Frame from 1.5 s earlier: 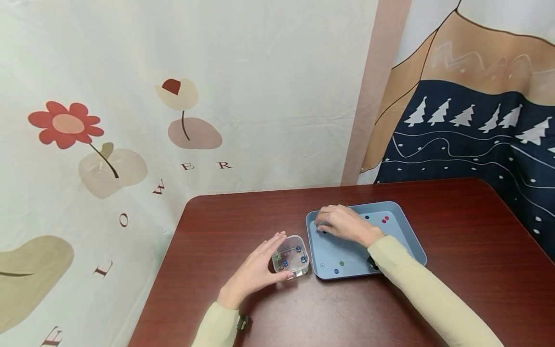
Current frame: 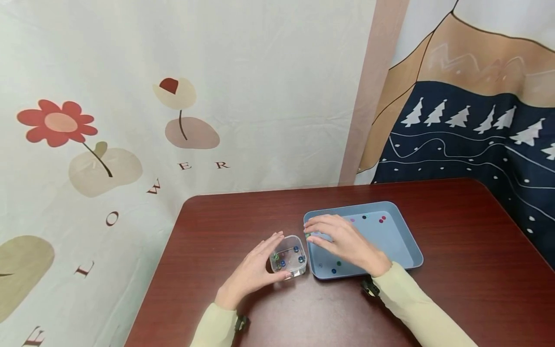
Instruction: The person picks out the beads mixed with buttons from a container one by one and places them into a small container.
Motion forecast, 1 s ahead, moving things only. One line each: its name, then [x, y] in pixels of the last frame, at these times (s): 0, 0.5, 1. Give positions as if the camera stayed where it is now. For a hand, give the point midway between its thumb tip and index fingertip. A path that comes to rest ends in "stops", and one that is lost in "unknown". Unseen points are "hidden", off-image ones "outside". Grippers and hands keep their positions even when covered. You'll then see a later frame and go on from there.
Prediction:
small green bead: [307, 235] [296, 250] [293, 257]
right hand: [299, 239] [287, 252] [284, 258]

